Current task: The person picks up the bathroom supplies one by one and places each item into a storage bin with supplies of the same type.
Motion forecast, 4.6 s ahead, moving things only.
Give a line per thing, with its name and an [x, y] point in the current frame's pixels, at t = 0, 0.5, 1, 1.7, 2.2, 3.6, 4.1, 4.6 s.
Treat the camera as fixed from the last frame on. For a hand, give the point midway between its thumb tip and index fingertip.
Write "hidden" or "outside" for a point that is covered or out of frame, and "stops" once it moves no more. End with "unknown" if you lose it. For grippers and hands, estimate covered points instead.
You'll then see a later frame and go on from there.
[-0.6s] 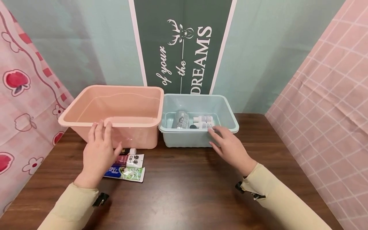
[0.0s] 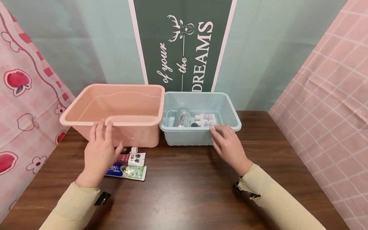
left hand: [116, 133] [115, 133] [115, 134] [116, 143] [117, 154] [120, 176] [119, 178] [113, 173]

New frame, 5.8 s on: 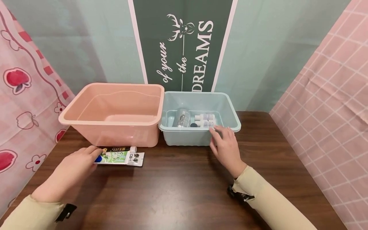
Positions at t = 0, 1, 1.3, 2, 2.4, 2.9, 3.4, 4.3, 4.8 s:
blue and green toothpaste tube: [105, 158] [103, 146] [104, 143] [103, 136] [103, 130] [104, 127] [106, 119] [107, 108] [110, 102]
left hand: [100, 159] [98, 149] [98, 144] [97, 136] [92, 130] [94, 128] [99, 122] [101, 109] [104, 104]

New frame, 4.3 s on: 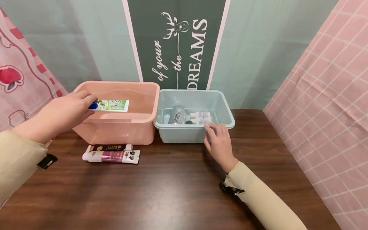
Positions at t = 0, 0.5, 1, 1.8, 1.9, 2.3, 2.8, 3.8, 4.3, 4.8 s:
blue and green toothpaste tube: [102, 105] [104, 100] [110, 95] [110, 87] [111, 87] [113, 86] [115, 82] [119, 82] [120, 84] [118, 85]
left hand: [96, 107] [98, 102] [106, 96] [106, 89] [107, 88] [110, 88] [113, 84] [119, 84] [120, 85] [117, 88]

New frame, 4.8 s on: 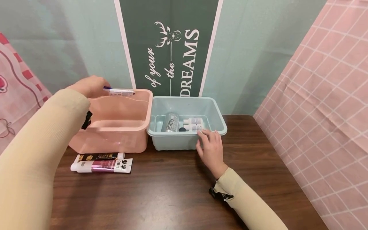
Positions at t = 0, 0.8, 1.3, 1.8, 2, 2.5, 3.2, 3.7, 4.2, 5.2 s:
blue and green toothpaste tube: [111, 91] [122, 120] stops
left hand: [110, 93] [106, 86] [107, 94] [106, 96] [109, 99] [114, 108] [106, 109] [105, 117] [98, 127] [98, 138]

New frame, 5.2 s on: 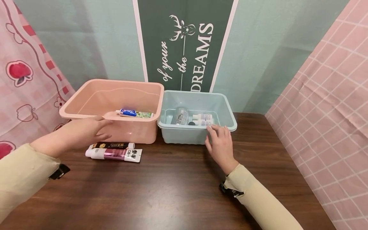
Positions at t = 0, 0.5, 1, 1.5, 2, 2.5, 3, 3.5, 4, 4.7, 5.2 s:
left hand: [114, 131] [117, 142] [118, 151] [119, 156] [119, 160] [118, 161] [117, 162] [116, 160] [113, 158] [112, 155] [111, 154]

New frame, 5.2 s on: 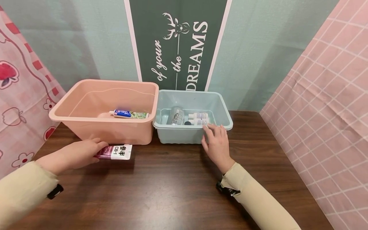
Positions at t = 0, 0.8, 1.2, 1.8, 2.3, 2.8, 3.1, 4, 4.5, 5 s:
magenta and white toothpaste tube: [103, 152] [100, 146] [98, 144] [98, 140] [96, 139] [97, 139] [97, 138] [99, 124] [104, 115] [107, 109]
left hand: [105, 156] [102, 148] [99, 146] [98, 143] [95, 142] [97, 142] [97, 140] [99, 126] [101, 118] [107, 112]

